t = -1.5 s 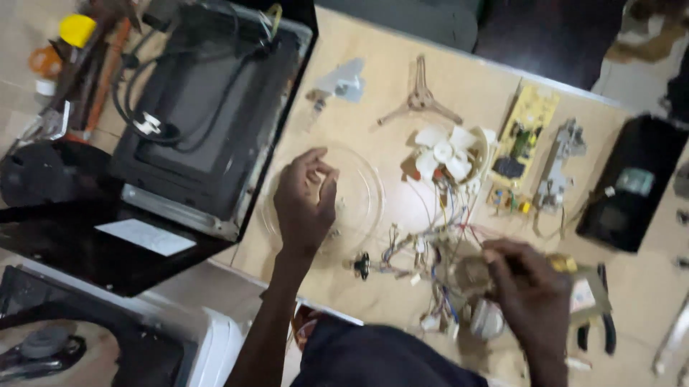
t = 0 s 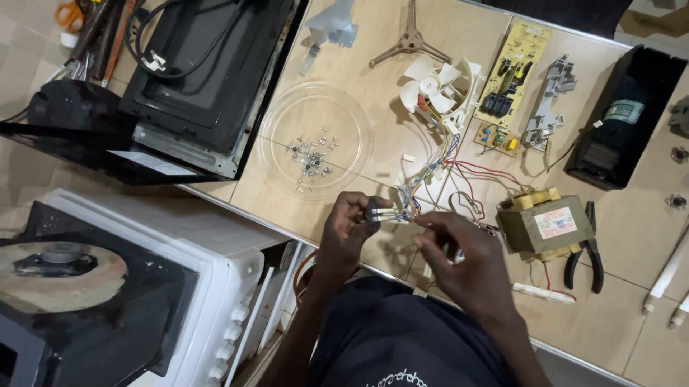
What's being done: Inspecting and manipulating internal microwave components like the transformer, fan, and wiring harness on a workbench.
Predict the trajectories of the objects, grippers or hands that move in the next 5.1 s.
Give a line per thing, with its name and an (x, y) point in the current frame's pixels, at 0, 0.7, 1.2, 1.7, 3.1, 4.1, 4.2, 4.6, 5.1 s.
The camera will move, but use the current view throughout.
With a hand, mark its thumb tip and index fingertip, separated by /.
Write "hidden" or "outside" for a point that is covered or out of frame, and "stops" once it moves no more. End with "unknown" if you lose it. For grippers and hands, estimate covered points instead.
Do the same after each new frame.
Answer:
small bulb in black socket: (374, 211) (398, 208) (405, 206) (432, 198) (362, 190) (340, 184) (338, 187) (335, 191) (335, 194)
multicolored wiring harness: (418, 196) (436, 183) (439, 187) (446, 178) (407, 204) (394, 204) stops
left hand: (379, 220)/(370, 207) (401, 213)/(393, 200) (407, 210)/(398, 197) (438, 205)/(422, 184) (365, 198)/(349, 182) (343, 199)/(330, 179) (342, 202)/(329, 184) (336, 207)/(327, 196) (338, 213)/(330, 196)
right hand: (418, 237)/(416, 223) (416, 214)/(416, 198) (427, 212)/(430, 204) (442, 210)/(447, 210) (543, 234)/(549, 232) (492, 264)/(492, 258) (490, 255)/(492, 258) (440, 222)/(439, 233) (437, 224)/(456, 241)

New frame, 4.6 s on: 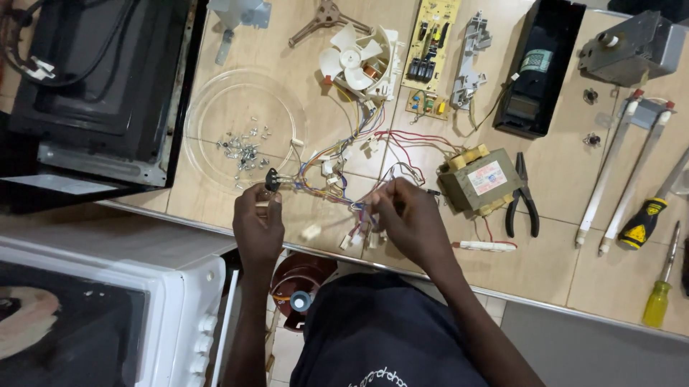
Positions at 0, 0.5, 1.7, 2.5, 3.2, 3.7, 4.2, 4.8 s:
metal transformer with label: (480, 181) (480, 181) (475, 174) (469, 155) (466, 157) (474, 156) stops
black pliers: (522, 196) (522, 196) (522, 196) (522, 196) (522, 196) (522, 196) (548, 208) (614, 250)
left hand: (275, 197)/(264, 186) (278, 202)/(267, 186) (262, 208)/(238, 194) (402, 179)/(400, 151) (396, 176)/(391, 148) (384, 187)/(381, 160) (436, 181)/(440, 148) (504, 201)/(487, 172)
right hand: (372, 195)/(375, 205) (375, 196)/(396, 210) (440, 198)/(516, 150) (471, 190)/(475, 122) (467, 190)/(469, 123) (535, 222)/(558, 206) (518, 226)/(546, 233) (598, 269)/(611, 275)

